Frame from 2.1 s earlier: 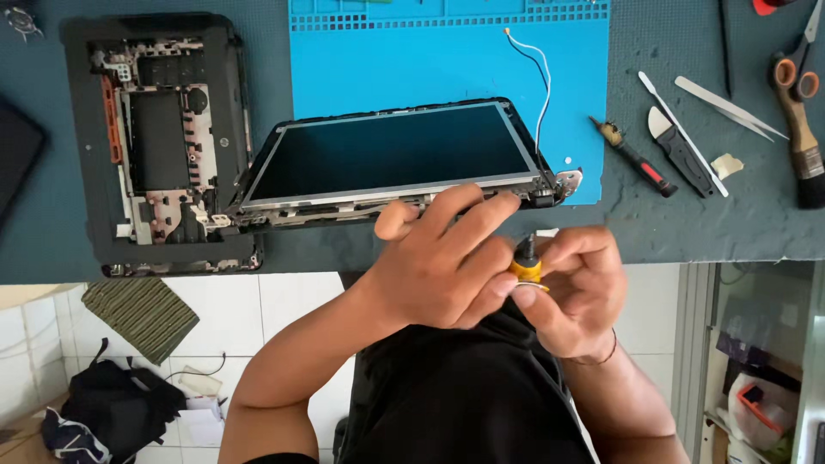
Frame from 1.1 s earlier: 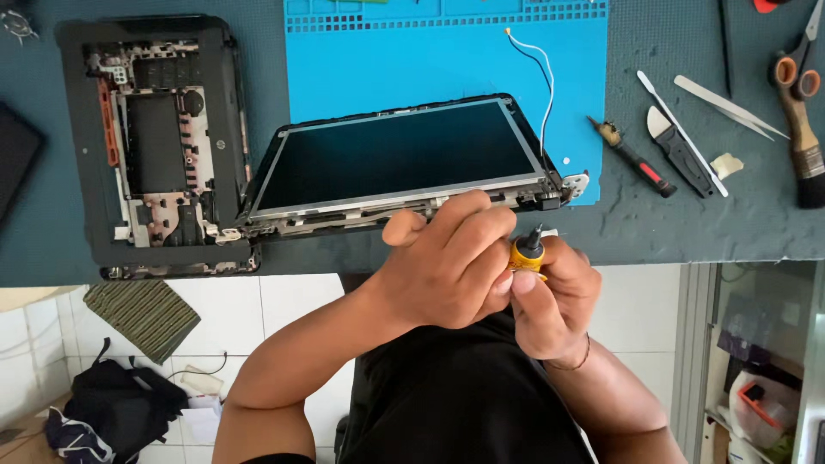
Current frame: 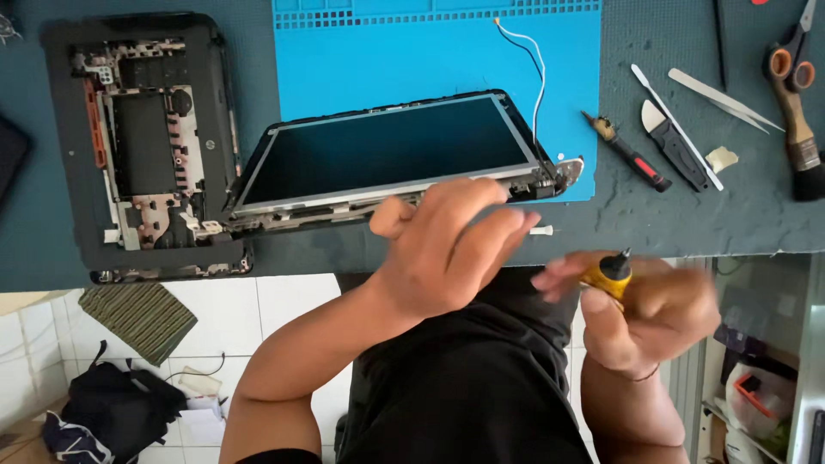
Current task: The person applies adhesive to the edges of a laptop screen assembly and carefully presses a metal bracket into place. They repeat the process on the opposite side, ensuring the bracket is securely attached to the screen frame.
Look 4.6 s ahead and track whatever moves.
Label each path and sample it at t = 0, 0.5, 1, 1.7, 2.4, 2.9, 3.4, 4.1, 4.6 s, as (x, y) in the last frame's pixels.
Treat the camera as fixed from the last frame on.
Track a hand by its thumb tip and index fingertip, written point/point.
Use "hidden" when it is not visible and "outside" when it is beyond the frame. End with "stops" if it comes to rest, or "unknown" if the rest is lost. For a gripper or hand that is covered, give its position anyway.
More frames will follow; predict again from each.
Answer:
yellow glue tube: (608, 277) (591, 252) (592, 235) (589, 233) (592, 240) (582, 245) (575, 236) (586, 235) (585, 235)
left hand: (531, 213)/(510, 215) (521, 201)/(542, 176) (526, 189)/(541, 173) (526, 192)/(541, 176) (525, 186)/(541, 176) (526, 197)/(540, 174) (518, 193)/(542, 174) stops
right hand: (591, 290)/(636, 325) (577, 264)/(597, 224) (584, 245)/(600, 212) (580, 241)/(597, 209) (582, 249)/(607, 218) (570, 254)/(594, 223) (566, 242)/(582, 211) (577, 243)/(598, 212) (575, 243)/(594, 212)

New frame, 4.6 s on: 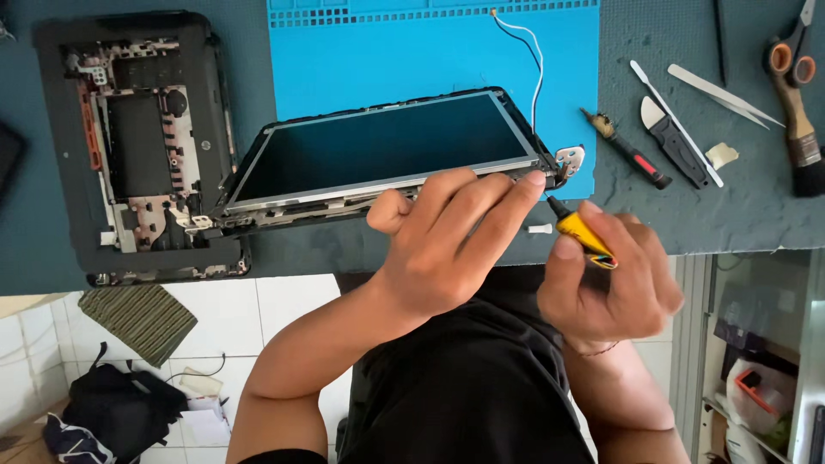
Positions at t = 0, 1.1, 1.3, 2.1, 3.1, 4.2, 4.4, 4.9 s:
yellow glue tube: (583, 233) (585, 229) (592, 229) (592, 231) (632, 244) (554, 242) (553, 243) (545, 244)
left hand: (516, 189)/(536, 173) (518, 200)/(536, 175) (524, 191)/(539, 175) (521, 194)/(540, 178) (514, 194)/(539, 175) (550, 266)/(509, 235) (546, 268)/(517, 230) (533, 263)/(498, 243)
right hand: (572, 242)/(592, 210) (576, 236)/(591, 207) (585, 235)/(599, 209) (583, 239)/(598, 212) (649, 265)/(619, 211) (563, 257)/(538, 251) (560, 258)/(556, 288) (552, 260)/(551, 287)

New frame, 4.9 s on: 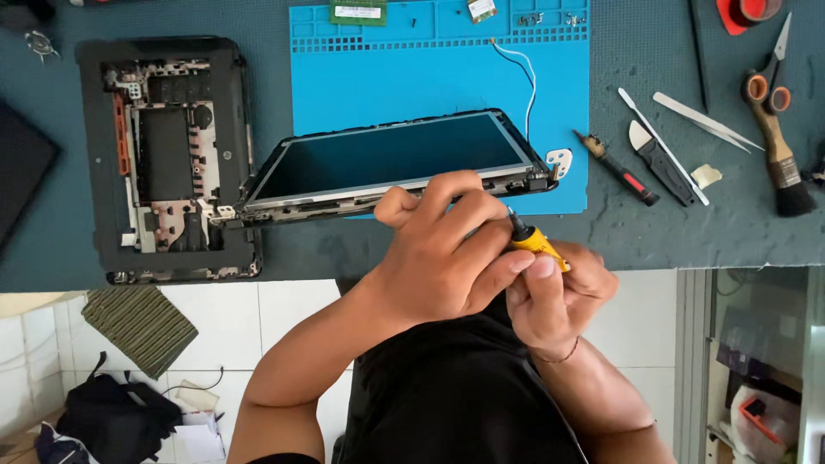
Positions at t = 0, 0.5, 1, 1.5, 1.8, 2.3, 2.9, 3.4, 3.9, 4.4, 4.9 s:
yellow glue tube: (536, 244) (627, 260) (557, 242) (552, 240) (546, 240) (546, 239) (550, 241) (545, 238) (543, 241) (559, 233) (577, 229)
left hand: (523, 255)/(493, 242) (527, 195)/(520, 169) (520, 215)/(529, 168) (526, 191)/(529, 168) (526, 194)/(527, 170) (523, 196)/(529, 172) (528, 196)/(526, 175) (524, 198)/(527, 173) (521, 192)/(526, 174) (519, 189)/(530, 173) (517, 186)/(530, 173)
right hand: (543, 259)/(543, 288) (644, 267)/(611, 276) (562, 244)/(558, 278) (553, 243)/(554, 274) (543, 246)/(542, 269) (545, 242)/(549, 271) (549, 247)/(553, 275) (543, 244)/(547, 275) (540, 245)/(552, 280) (562, 231)/(579, 273) (583, 230)/(597, 271)

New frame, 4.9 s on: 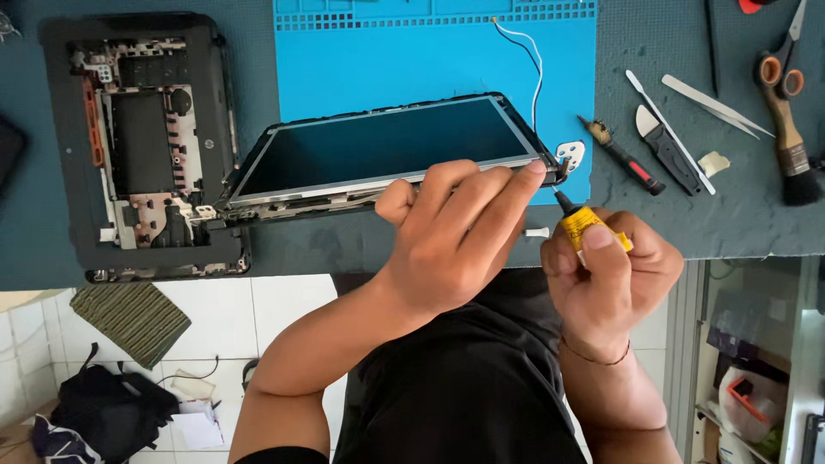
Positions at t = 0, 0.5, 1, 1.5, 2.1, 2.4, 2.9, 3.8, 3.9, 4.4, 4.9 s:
yellow glue tube: (584, 226) (574, 231) (562, 232) (580, 225) (637, 212) (627, 191) (620, 189) (614, 191) (621, 188) stops
left hand: (522, 182)/(538, 168) (523, 187)/(535, 169) (523, 189)/(537, 167) (527, 183)/(536, 170) (538, 182)/(541, 173) (536, 185)/(539, 175) (532, 195)/(548, 183) (534, 187)/(547, 180) (526, 187)/(544, 180) (522, 196)/(545, 185) (518, 198)/(547, 190)
right hand: (592, 227)/(604, 270) (584, 232)/(590, 273) (565, 233)/(579, 275) (587, 224)/(603, 267) (633, 222)/(652, 249) (630, 195)/(674, 193) (623, 194)/(636, 185) (625, 193)/(626, 189) (633, 188)/(650, 179) (542, 220)/(542, 204) (551, 227)/(556, 210)

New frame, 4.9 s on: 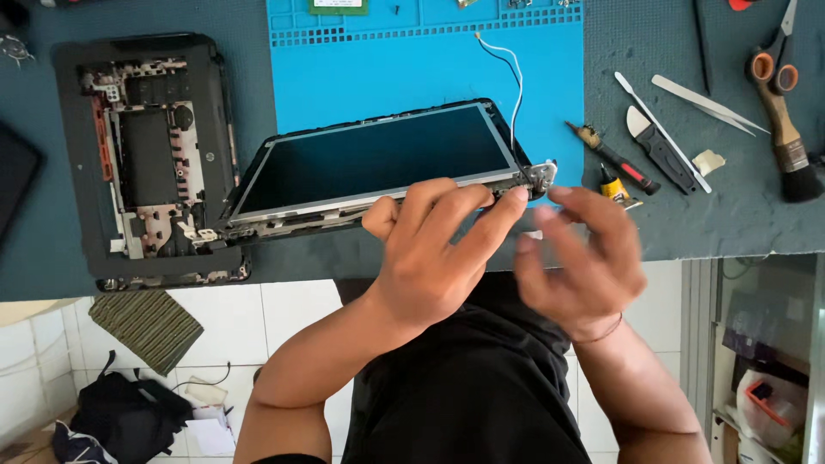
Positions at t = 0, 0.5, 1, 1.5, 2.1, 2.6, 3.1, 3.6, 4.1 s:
laptop screen assembly: (378, 162) (383, 183) (382, 174) (383, 166) stops
white and black antenna wires: (520, 82) (519, 133) (505, 141) (507, 138) (507, 138) (507, 138) (507, 138) (507, 138) (521, 122)
left hand: (497, 201)/(523, 193) (487, 243)/(518, 247) (468, 235)/(491, 230) (474, 223)/(482, 226) (503, 230)/(488, 216) (501, 225)/(488, 215) (496, 222)/(489, 210) (473, 224)/(471, 208) (471, 217)/(491, 194)
right hand: (535, 229)/(538, 212) (542, 227)/(533, 214) (526, 215)/(518, 211) (526, 220)/(526, 206) (505, 228)/(512, 206) (508, 222)/(507, 192) (503, 231)/(512, 197) (514, 228)/(518, 213) (518, 227)/(523, 215)

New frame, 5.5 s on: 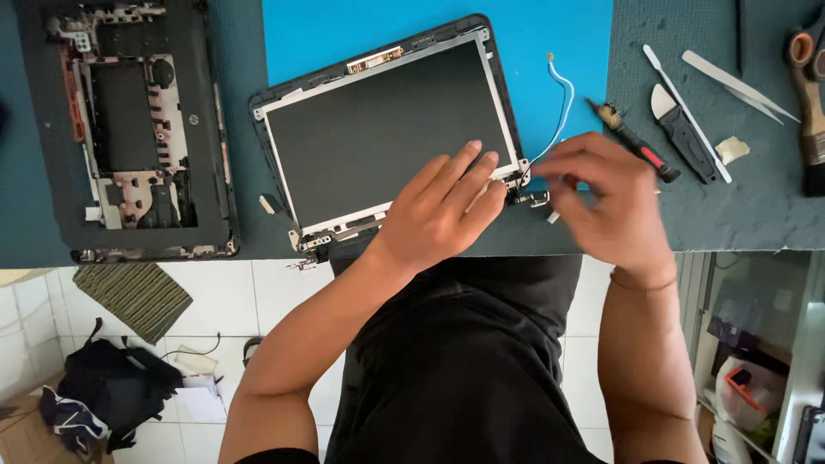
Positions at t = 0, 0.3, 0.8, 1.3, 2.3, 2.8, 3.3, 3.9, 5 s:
laptop screen assembly: (387, 134) (388, 131) (390, 130) (388, 128) (390, 124) (384, 116) (378, 113) (377, 113) (370, 114)
white and black antenna wires: (567, 106) (560, 99) (504, 198) (599, 135) (597, 99) (600, 105) (627, 118) (625, 107) (600, 77)
left hand: (494, 179)/(494, 190) (499, 173)/(490, 188) (518, 180)/(495, 178) (494, 173)/(489, 196) (440, 199)/(458, 54) (441, 188)/(439, 52) (436, 177)/(425, 50) (438, 174)/(416, 56) (438, 165)/(404, 58)
right hand: (552, 174)/(538, 175) (520, 206)/(532, 180) (514, 191)/(514, 182) (556, 146)/(551, 146) (526, 142)/(536, 132) (530, 147)/(530, 143) (558, 137)/(545, 162) (554, 139)/(555, 141) (539, 160)/(549, 153)

